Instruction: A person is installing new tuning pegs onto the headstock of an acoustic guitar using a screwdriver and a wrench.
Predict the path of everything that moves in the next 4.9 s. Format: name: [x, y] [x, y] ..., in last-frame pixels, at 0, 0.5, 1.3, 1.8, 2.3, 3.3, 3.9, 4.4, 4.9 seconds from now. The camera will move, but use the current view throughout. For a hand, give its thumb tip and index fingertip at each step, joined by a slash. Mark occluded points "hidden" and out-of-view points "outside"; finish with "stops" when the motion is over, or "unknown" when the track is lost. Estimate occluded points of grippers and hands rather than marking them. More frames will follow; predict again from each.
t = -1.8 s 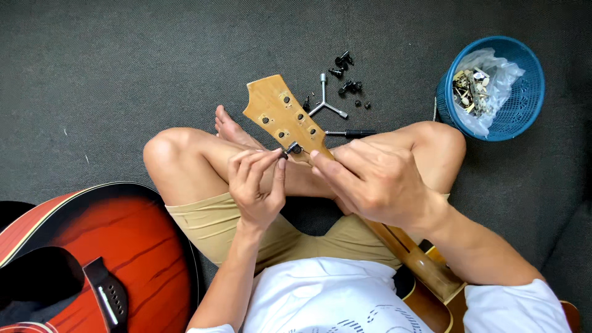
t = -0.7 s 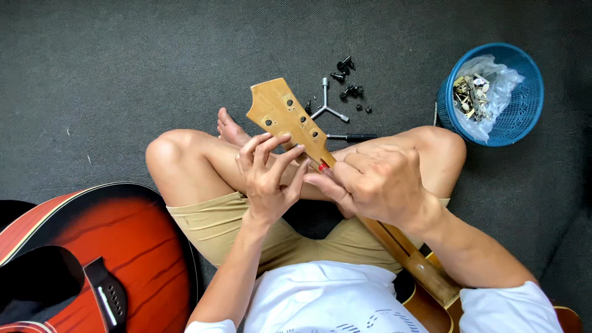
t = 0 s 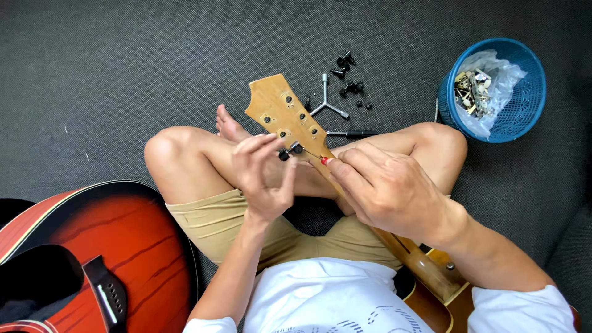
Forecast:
natural wood acoustic guitar: [390, 240] [390, 243] [384, 236] [380, 233] [380, 234] [382, 235] [381, 234] [380, 237] [382, 240]
left hand: [294, 157]/[280, 142] [300, 150]/[290, 152] [302, 152]/[292, 147] [303, 153]/[291, 141] [302, 152]/[290, 143] [302, 152]/[291, 142] stops
right hand: [334, 170]/[332, 163] [337, 171]/[330, 164] [332, 167]/[334, 166] [324, 172]/[327, 163] [324, 166]/[333, 170] [326, 167]/[332, 166] [329, 171]/[324, 166] [335, 172]/[333, 170] [332, 181]/[333, 175]

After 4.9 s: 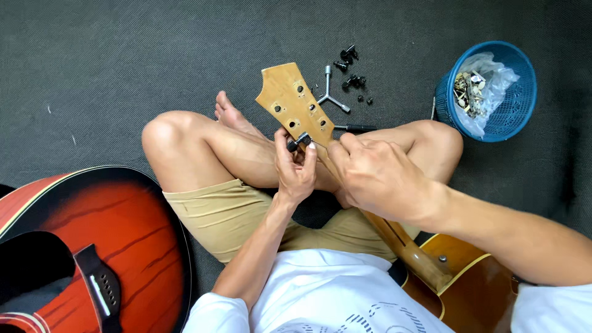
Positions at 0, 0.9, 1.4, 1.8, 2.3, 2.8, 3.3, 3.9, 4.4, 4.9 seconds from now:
natural wood acoustic guitar: [388, 229] [384, 225] [384, 223] [383, 224] [387, 230] [395, 225] [403, 209] [401, 213] stops
red and black screwdriver: [324, 147] [322, 148] [321, 147] [320, 147] [321, 149] [412, 85] [335, 82] [327, 76] [379, 89] [369, 62]
black tuning peg: [299, 142] [299, 142] [299, 142] [298, 143] [298, 144] [305, 144] [311, 141] [317, 140] stops
left hand: [311, 145]/[300, 128] [312, 146]/[300, 128] [311, 145]/[301, 130] [310, 143]/[301, 127] [311, 145]/[300, 128] [317, 143]/[304, 131] [318, 140]/[311, 144] [272, 145]/[278, 136] [261, 131]/[268, 127] [251, 86]/[292, 80]
right hand: [343, 170]/[344, 164] [346, 166]/[347, 166] [343, 161]/[340, 160] [344, 167]/[337, 160] [343, 169]/[336, 160] [406, 90]/[414, 82] [337, 86]/[333, 81] [323, 79]/[322, 78] [376, 96]/[375, 98] [365, 73]/[364, 68]

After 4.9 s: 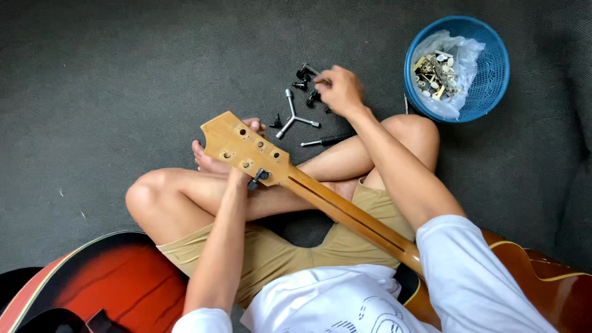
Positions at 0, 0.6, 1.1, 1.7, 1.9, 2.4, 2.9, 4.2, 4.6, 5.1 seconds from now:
red and black screwdriver: [319, 76] [334, 88] [283, 142] [291, 174] [293, 168] [307, 174] [302, 182] [303, 179] [305, 179] [303, 184]
black tuning peg: [300, 85] [304, 97] [260, 165] [272, 194] [282, 189] [282, 190] [273, 191] stops
left hand: [203, 135]/[247, 115] [202, 140]/[200, 136] [234, 197]/[213, 173] [257, 193]/[259, 181] [266, 187]/[263, 176] [264, 194]/[261, 184] [258, 204]/[255, 186] [259, 204]/[248, 181] [258, 196]/[250, 185] [251, 191]/[250, 182]
right hand: [319, 87]/[316, 82] [310, 97]/[302, 95] [263, 160]/[258, 167] [274, 186]/[274, 192] [281, 176]/[278, 187] [279, 183]/[271, 187] [274, 190]/[266, 191] [274, 183]/[265, 188] [280, 182]/[270, 189] [269, 188]/[264, 187]

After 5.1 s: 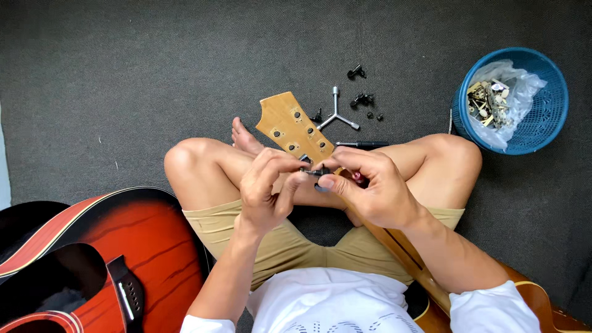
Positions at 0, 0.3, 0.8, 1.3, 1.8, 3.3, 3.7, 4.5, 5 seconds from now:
red and black screwdriver: [357, 176] [381, 159] [400, 117] [394, 110] [328, 145] [408, 100] [409, 101] [405, 104] [404, 105]
black tuning peg: [320, 176] [342, 155] [362, 125] [363, 111] [308, 159] [385, 117] stops
black tuning peg: hidden hidden hidden hidden hidden [327, 143] [248, 121] [290, 151] [289, 148]
small black bushing nut: [304, 171] [305, 135] [305, 108] [305, 95] stops
left hand: [305, 172]/[306, 163] [253, 139]/[268, 139] [285, 90]/[284, 94] [303, 91]/[302, 94] [228, 103]/[234, 103] [333, 144]/[325, 134] [258, 130]/[249, 112] [282, 155]/[292, 151] [286, 152]/[288, 144]
right hand: [323, 173]/[316, 171] [342, 153]/[338, 149] [373, 114]/[367, 113] [370, 104]/[370, 107] [307, 136]/[307, 147] [392, 102]/[388, 107] stops

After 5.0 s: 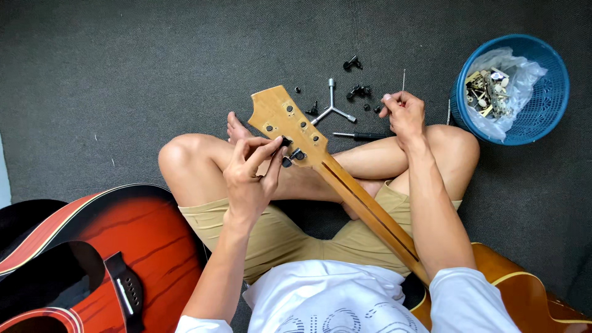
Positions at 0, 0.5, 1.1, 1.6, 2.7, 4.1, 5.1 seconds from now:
red and black screwdriver: [402, 96] [396, 108] [391, 103] [399, 99] [351, 112] [335, 115] [334, 116]
left hand: [280, 147]/[281, 139] [247, 134]/[248, 127] [321, 112]/[320, 110] [326, 111]/[321, 106] [328, 110]/[334, 118] [301, 113]/[314, 117] [251, 110]/[302, 111]
right hand: [387, 96]/[383, 101] [383, 104]/[383, 102] [378, 101]/[376, 103] [385, 102]/[384, 99] [335, 111]/[334, 108] [337, 120]/[324, 108] [336, 119]/[319, 104]

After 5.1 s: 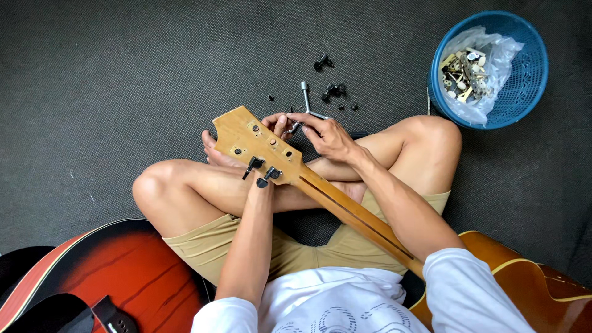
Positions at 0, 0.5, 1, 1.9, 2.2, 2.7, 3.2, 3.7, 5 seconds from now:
natural wood acoustic guitar: [361, 222] [363, 225] [372, 235] [373, 236] [366, 235] stops
red and black screwdriver: [303, 124] [282, 157] [254, 167] hidden hidden [238, 189] [238, 187] [252, 189] [249, 186]
left hand: [218, 128]/[272, 121] [214, 169]/[228, 153] [255, 164]/[249, 157] [256, 164]/[248, 155] [257, 167]/[245, 155] [259, 169]/[232, 151] [256, 169]/[226, 150] [253, 168]/[236, 146] [259, 169]/[229, 154]
right hand: [306, 127]/[286, 114] [309, 170]/[273, 154] [283, 183]/[258, 172] [217, 181]/[225, 174] [217, 199]/[214, 185] [262, 193]/[247, 197] [261, 190]/[243, 183] [269, 191]/[265, 191] [267, 199]/[259, 189]

